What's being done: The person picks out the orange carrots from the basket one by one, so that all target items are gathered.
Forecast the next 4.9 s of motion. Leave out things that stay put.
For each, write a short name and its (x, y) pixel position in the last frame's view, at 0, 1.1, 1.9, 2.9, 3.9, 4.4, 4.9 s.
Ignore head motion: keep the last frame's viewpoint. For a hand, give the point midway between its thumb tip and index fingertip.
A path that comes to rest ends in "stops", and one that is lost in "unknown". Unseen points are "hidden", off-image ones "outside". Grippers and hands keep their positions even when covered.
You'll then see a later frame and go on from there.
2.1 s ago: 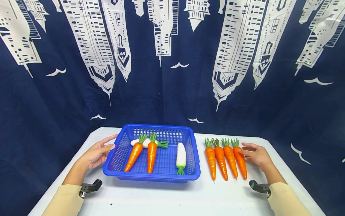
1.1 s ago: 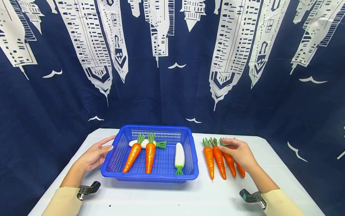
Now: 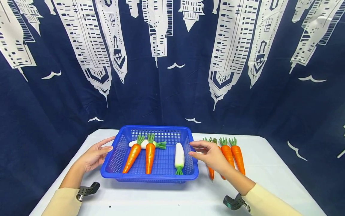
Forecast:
right hand: (193, 149) (172, 150) (158, 147) (152, 144) (151, 148) stops

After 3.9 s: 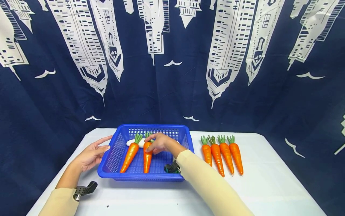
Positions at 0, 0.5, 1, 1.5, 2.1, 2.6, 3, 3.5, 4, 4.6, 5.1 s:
orange carrot: (148, 155) (148, 155) (149, 154) (148, 152) (151, 148) (156, 147) (162, 145) (171, 145) (180, 147) (195, 151) (212, 153)
right hand: (149, 147) (149, 147) (149, 146) (149, 142) (152, 138) (157, 136) (164, 133) (174, 132) (182, 135) (198, 138) (214, 140)

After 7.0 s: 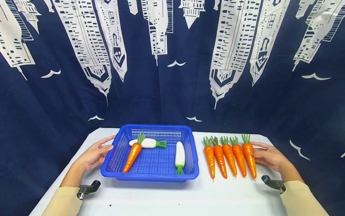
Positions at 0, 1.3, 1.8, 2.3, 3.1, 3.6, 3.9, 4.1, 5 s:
right hand: (252, 148) (252, 150) (253, 150) (251, 150) (253, 150) (252, 145) (247, 143) (244, 142) (220, 145)

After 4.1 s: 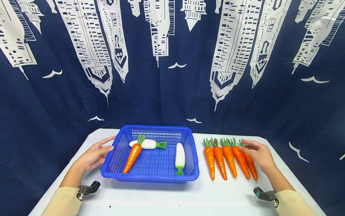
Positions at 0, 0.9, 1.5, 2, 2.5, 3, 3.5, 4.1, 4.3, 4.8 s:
right hand: (244, 144) (220, 146) (204, 151) (189, 152) (177, 153) (165, 149) (155, 147) (145, 152) (142, 152) (140, 150)

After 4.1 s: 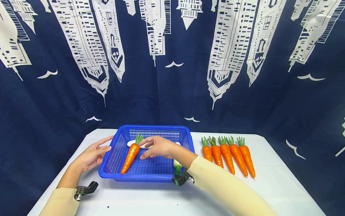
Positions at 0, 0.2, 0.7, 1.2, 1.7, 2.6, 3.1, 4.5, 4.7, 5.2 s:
orange carrot: (131, 156) (131, 156) (131, 156) (130, 156) (131, 157) (131, 157) (131, 156) (137, 148) (139, 147) (143, 146)
right hand: (143, 152) (140, 152) (137, 150) (135, 149) (134, 149) (134, 149) (135, 149) (141, 136) (142, 135) (147, 133)

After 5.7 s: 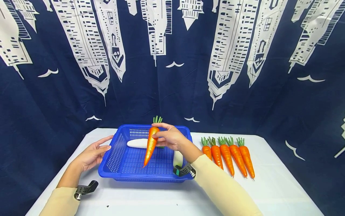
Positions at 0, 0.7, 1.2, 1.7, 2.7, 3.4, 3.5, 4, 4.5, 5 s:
orange carrot: (151, 143) (170, 146) (186, 146) (200, 148) (223, 153) (239, 156) (241, 156) (248, 158) (255, 158) (257, 158)
right hand: (155, 130) (174, 131) (190, 131) (203, 133) (226, 139) (242, 143) (244, 143) (251, 145) (256, 146) (258, 148)

